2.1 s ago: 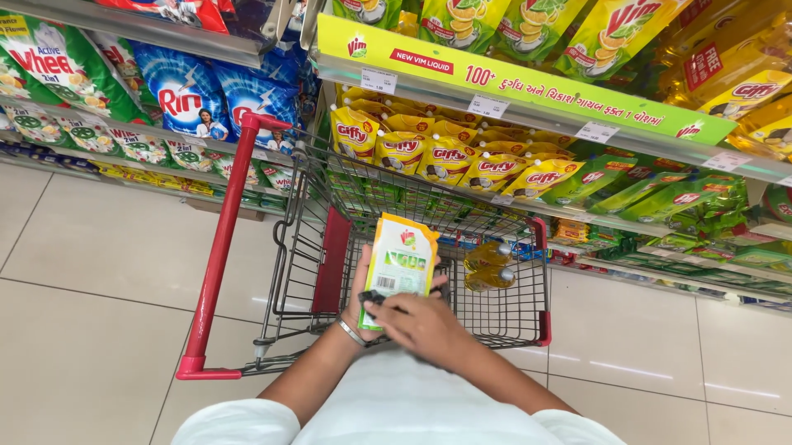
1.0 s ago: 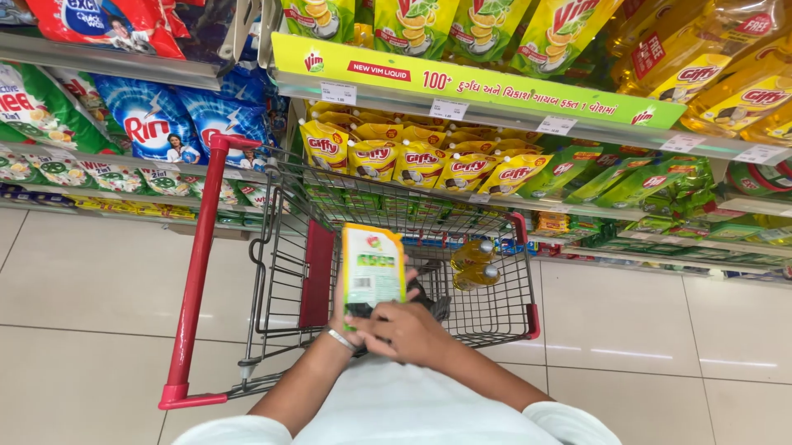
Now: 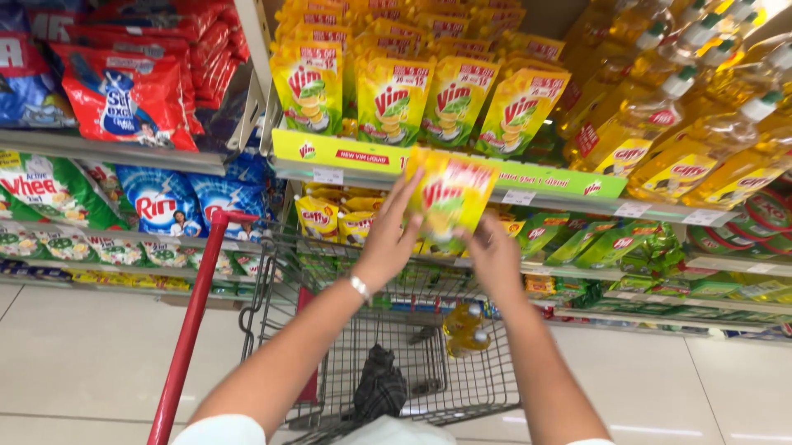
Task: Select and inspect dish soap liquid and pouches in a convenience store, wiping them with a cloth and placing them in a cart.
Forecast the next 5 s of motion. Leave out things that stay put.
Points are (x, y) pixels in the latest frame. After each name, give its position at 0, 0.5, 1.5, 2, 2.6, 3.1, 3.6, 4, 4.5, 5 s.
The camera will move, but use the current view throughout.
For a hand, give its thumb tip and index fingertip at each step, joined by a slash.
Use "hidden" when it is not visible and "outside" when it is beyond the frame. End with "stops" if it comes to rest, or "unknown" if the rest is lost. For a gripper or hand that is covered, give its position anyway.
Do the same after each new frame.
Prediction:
yellow-green Vim pouch: (448, 192) (469, 126) (463, 122) hidden hidden hidden hidden hidden hidden hidden
dark checked cloth: (380, 386) (380, 386) (380, 386) (380, 386) (380, 386) (382, 377) (389, 361) (366, 376) (349, 369) (367, 382)
yellow Vim dish soap bottle: (468, 342) (468, 342) (468, 342) (469, 338) (442, 347) (348, 387) (340, 380) (337, 354) (350, 379) (348, 383)
left hand: (420, 216)/(418, 171) (437, 160)/(442, 106) (465, 260)/(477, 237) (455, 357)/(461, 342) (439, 373)/(435, 347) (334, 363)/(349, 370) (324, 356)/(347, 363) (311, 350)/(355, 353) (322, 353)/(361, 353) (321, 355)/(367, 359)
right hand: (456, 232)/(463, 219) (473, 152)/(485, 140) (481, 254)/(485, 238) (474, 345)/(478, 327) (451, 347)/(454, 331) (388, 400)/(407, 380) (421, 371)/(415, 370) (354, 418)/(358, 412) (373, 368)/(379, 342) (384, 394)/(386, 368)

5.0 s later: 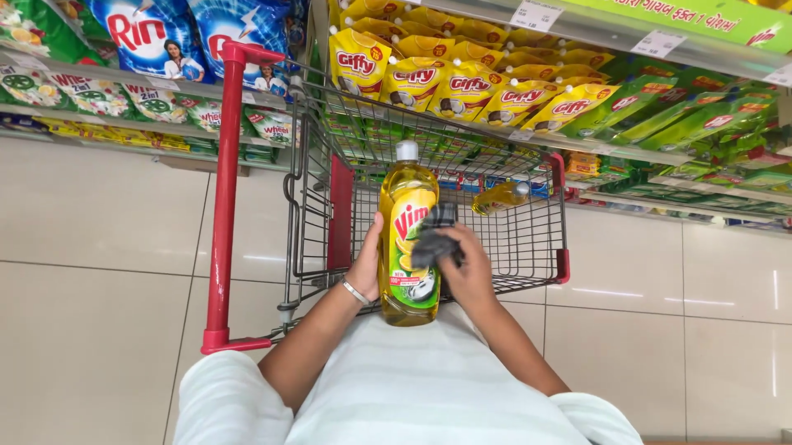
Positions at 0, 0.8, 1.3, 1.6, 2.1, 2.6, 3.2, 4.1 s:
dark checked cloth: (437, 239) (426, 234) (426, 248) (450, 194) (506, 201) (504, 227) (477, 190) (414, 226)
yellow Vim dish soap bottle: (408, 241) (420, 237) (423, 238) (428, 250) (456, 257) (458, 264) (443, 251) (403, 247)
left hand: (378, 214)/(422, 221) (384, 212)/(430, 225) (384, 218)/(431, 229) (393, 226)/(438, 235) (430, 240)/(449, 226) (419, 247)/(446, 233) (417, 240)/(409, 219) (382, 219)/(414, 222)
right hand: (439, 255)/(442, 231) (431, 241)/(439, 219) (422, 251)/(410, 232) (443, 189)/(449, 172) (503, 184)/(469, 189) (500, 205)/(486, 189) (470, 181)/(448, 184) (400, 239)/(406, 202)

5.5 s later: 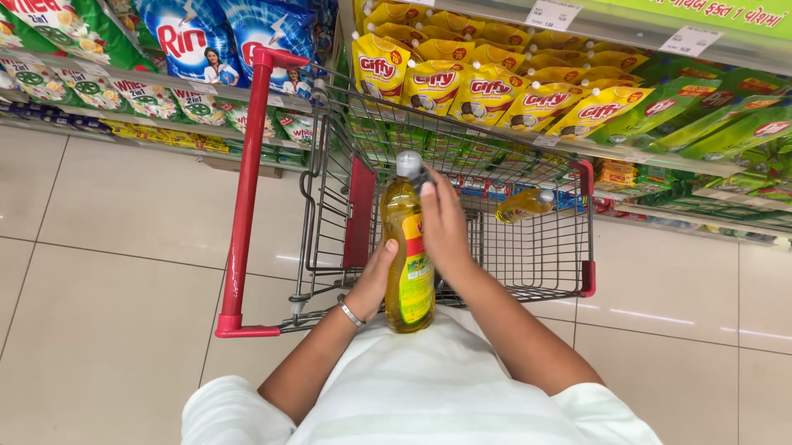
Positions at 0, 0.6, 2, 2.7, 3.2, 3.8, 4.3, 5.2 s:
dark checked cloth: (422, 183) (404, 198) (474, 273) (551, 257) outside stops
yellow Vim dish soap bottle: (408, 247) (398, 254) (407, 237) (465, 235) (498, 208) outside outside outside
left hand: (392, 238)/(416, 232) (359, 226)/(412, 226) (357, 243)/(382, 215) (439, 228)/(443, 203) (493, 219)/(468, 189) outside outside outside
right hand: (428, 187)/(424, 166) (408, 202)/(402, 170) (432, 245)/(409, 252) (441, 250)/(429, 257) (491, 243)/(493, 208) outside (698, 8)/outside (683, 0)/outside

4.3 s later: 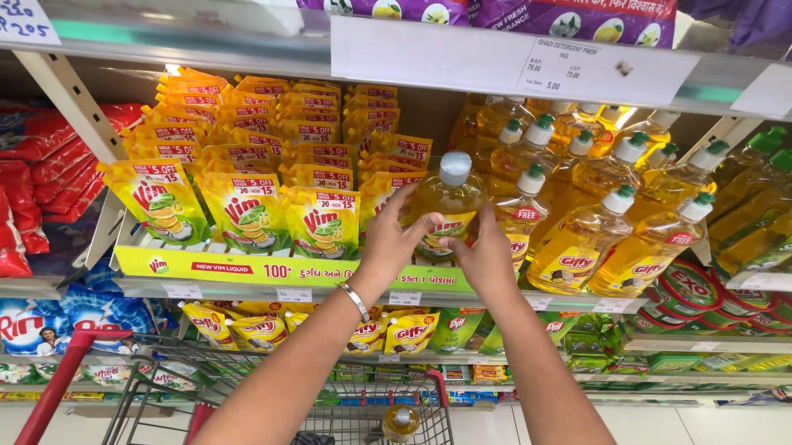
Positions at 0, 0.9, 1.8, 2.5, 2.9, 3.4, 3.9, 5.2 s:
dark checked cloth: (314, 439) (314, 439) (314, 439) (314, 439) (314, 439) (318, 408) (289, 412) outside
yellow Vim dish soap bottle: (443, 213) (454, 180) (412, 243) stops
yellow Vim dish soap bottle: (400, 422) (400, 422) (400, 422) (396, 387) (379, 393) outside outside outside
left hand: (442, 218)/(419, 184) (427, 226)/(420, 186) (433, 259)/(429, 233) (387, 412)/(388, 380) (384, 413)/(375, 383) outside outside outside/(328, 439)
right hand: (442, 242)/(470, 212) (434, 234)/(463, 192) (430, 263)/(442, 226) (396, 407)/(396, 373) (382, 397)/(387, 378) outside outside outside

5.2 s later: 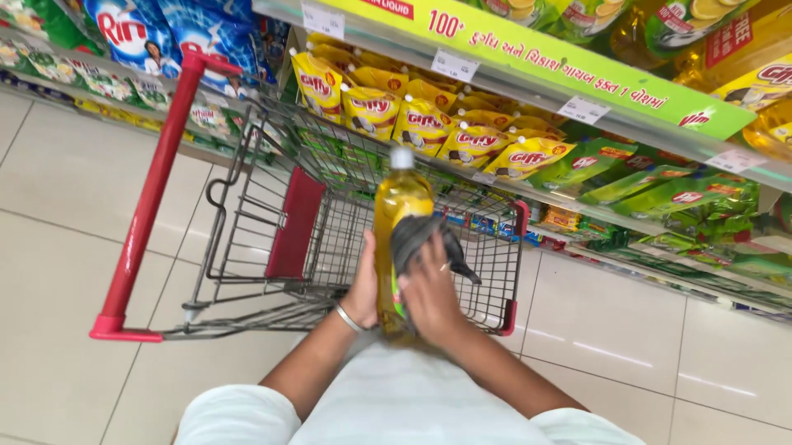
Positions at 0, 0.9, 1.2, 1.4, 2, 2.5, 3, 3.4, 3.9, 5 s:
dark checked cloth: (427, 244) (416, 201) (471, 219) (470, 216) (405, 261) (405, 224) (415, 201) (422, 224) (381, 242) (368, 301)
yellow Vim dish soap bottle: (401, 247) (421, 265) (419, 241) (421, 253) (386, 252) (376, 251) (392, 249) (388, 253) (360, 244) (374, 213)
left hand: (365, 231)/(420, 236) (395, 238)/(443, 262) (390, 227)/(425, 240) (399, 229)/(434, 249) (370, 234)/(390, 223) (334, 226)/(383, 222) (372, 231)/(392, 211) (377, 244)/(386, 233) (342, 218)/(345, 213) (379, 222)/(360, 194)
right hand: (408, 275)/(414, 263) (458, 181)/(429, 188) (451, 198)/(446, 183) (458, 213)/(449, 200) (406, 301)/(395, 294) (398, 266)/(389, 236) (398, 233)/(396, 216) (412, 240)/(407, 213) (379, 269)/(377, 246) (419, 235)/(390, 235)

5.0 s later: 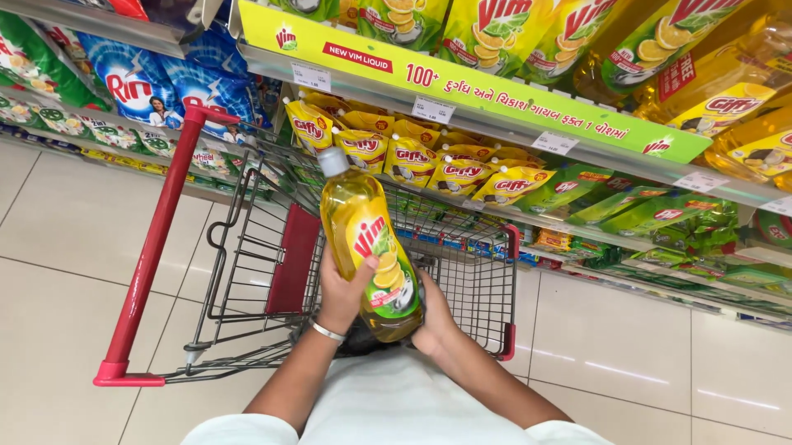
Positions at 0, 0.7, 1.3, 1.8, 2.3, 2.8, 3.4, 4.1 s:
dark checked cloth: (366, 336) (376, 301) (421, 339) (434, 323) hidden hidden hidden hidden
yellow Vim dish soap bottle: (369, 251) (439, 299) (438, 269) (599, 149) (681, 50) (672, 32) (634, 52) (635, 32)
left hand: (375, 258)/(356, 231) (438, 327)/(419, 273) (445, 293)/(427, 238) (553, 178)/(558, 113) (616, 86)/(613, 27) (616, 71)/(609, 21) (582, 85)/(575, 47) (580, 79)/(556, 69)
right hand: (415, 267)/(388, 268) (430, 288)/(415, 281) (442, 305)/(444, 296) (537, 190)/(598, 159) (615, 91)/(690, 62) (610, 77)/(688, 35) (574, 98)/(649, 64) (569, 104)/(661, 66)

